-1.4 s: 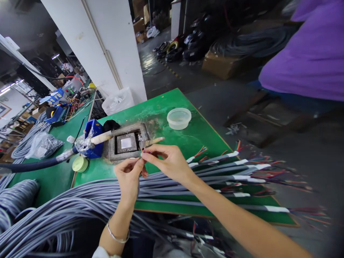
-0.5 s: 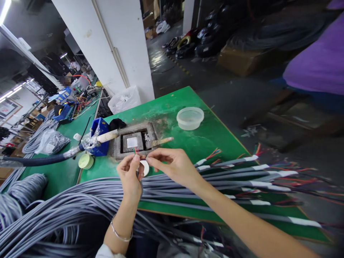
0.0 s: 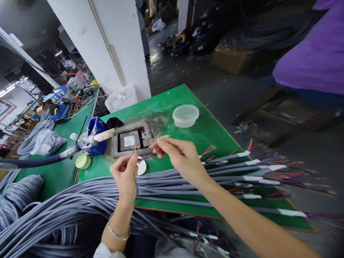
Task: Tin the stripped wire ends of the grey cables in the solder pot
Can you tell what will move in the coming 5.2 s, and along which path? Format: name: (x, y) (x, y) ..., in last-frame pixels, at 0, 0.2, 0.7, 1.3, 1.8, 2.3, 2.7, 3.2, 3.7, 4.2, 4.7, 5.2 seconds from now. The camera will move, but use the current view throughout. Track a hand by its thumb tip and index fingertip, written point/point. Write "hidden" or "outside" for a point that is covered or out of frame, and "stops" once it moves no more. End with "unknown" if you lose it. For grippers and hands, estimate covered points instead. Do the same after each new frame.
grey cable with stripped coloured wires: (137, 188) (138, 188) (140, 187) (139, 188) (136, 190) (131, 190) (135, 192) (132, 190) (122, 185) (124, 181) (124, 181) (120, 172)
left hand: (137, 154)/(138, 158) (139, 154)/(140, 159) (144, 157)/(144, 161) (145, 160)/(145, 164) (138, 157)/(140, 161) (137, 158)/(136, 162) (145, 160)/(144, 166) (140, 159)/(138, 164) (133, 161)/(133, 165) (133, 161)/(134, 164) (132, 160)/(132, 162) (129, 145)/(130, 148)
right hand: (154, 140)/(151, 150) (146, 154)/(144, 157) (149, 152)/(146, 157) (148, 152)/(147, 158) (150, 153)/(149, 157) (143, 160)/(141, 163) (147, 154)/(146, 159) (153, 147)/(150, 147) (152, 149)/(152, 153) (153, 148)/(151, 153) (152, 149)/(150, 154) (140, 187)/(143, 193)

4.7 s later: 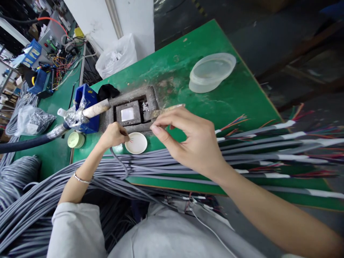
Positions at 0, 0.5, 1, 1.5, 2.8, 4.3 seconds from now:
grey cable with stripped coloured wires: (119, 162) (115, 153) (114, 150) (115, 150) (117, 170) (140, 174)
left hand: (127, 138)/(128, 141) (124, 121)/(125, 124) (123, 115)/(126, 115) (125, 115)/(128, 114) (129, 119)/(130, 126) (153, 136)/(147, 145)
right hand: (155, 127)/(152, 133) (138, 167)/(141, 173) (140, 174)/(143, 179) (141, 175)/(144, 179) (150, 142)/(157, 143) (174, 110)/(171, 119)

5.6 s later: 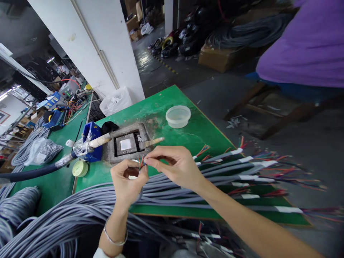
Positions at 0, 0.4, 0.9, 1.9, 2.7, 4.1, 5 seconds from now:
grey cable with stripped coloured wires: (141, 191) (141, 191) (140, 191) (126, 193) (123, 190) (118, 173) (123, 177)
left hand: (146, 166)/(144, 169) (145, 165)/(144, 168) (144, 164)/(142, 168) (135, 163)/(131, 169) (130, 167)/(128, 171) (127, 144)/(127, 143) (143, 149)/(136, 150)
right hand: (145, 159)/(145, 164) (146, 156)/(149, 163) (146, 155)/(148, 161) (153, 148)/(154, 151) (151, 148)/(154, 153) (157, 201)/(160, 208) (157, 204)/(152, 206)

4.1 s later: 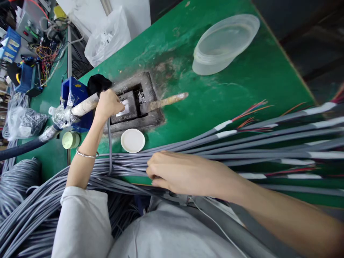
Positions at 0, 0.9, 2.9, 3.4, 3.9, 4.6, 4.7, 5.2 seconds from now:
grey cable with stripped coloured wires: (110, 145) (108, 172) hidden hidden hidden hidden hidden hidden
grey cable with stripped coloured wires: hidden hidden (211, 229) (236, 180) (257, 236) (248, 242) outside (145, 232)
left hand: (118, 109)/(118, 108) (142, 122)/(129, 125) (207, 225)/(219, 226) (266, 176)/(265, 175) (299, 234)/(263, 221) unknown
right hand: (156, 178)/(159, 184) (156, 182)/(150, 181) unknown

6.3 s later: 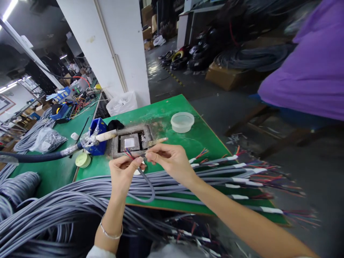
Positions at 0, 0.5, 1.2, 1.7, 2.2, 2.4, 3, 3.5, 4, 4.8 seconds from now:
grey cable with stripped coloured wires: (150, 186) (138, 199) (135, 203) (132, 171) (135, 165) (135, 165) (128, 186) (128, 183) (130, 173) (132, 169)
left hand: (142, 157)/(141, 158) (131, 160)/(127, 167) (130, 165)/(130, 169) (128, 141)/(126, 144) (132, 140)/(131, 142) (132, 140)/(132, 142) (135, 157)/(131, 161) (135, 155)/(131, 159) (131, 142)/(130, 146) (136, 142)/(133, 147)
right hand: (144, 154)/(146, 158) (138, 197)/(150, 207) (144, 222)/(147, 226) (131, 183)/(132, 186) (133, 177)/(133, 183) (133, 177)/(133, 183) (132, 191)/(134, 197) (132, 190)/(133, 195) (133, 184)/(131, 186) (134, 185)/(134, 190)

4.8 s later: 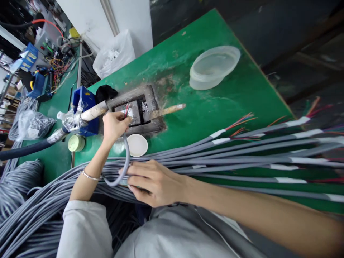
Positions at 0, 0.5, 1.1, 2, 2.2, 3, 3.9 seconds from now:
grey cable with stripped coloured wires: (127, 159) (143, 197) (143, 211) (145, 208) (145, 207) (140, 217) (141, 225)
left hand: (129, 119)/(127, 127) (139, 147)/(138, 148) (137, 157)/(138, 160) (137, 162)/(136, 163) (137, 162)/(136, 163) (133, 164)/(137, 169) (140, 168)/(144, 170)
right hand: (131, 184)/(131, 188) (138, 139)/(137, 143) (135, 148)/(138, 154) (134, 156)/(134, 158) (133, 154)/(134, 158) (139, 150)/(137, 155) (136, 160)/(137, 163)

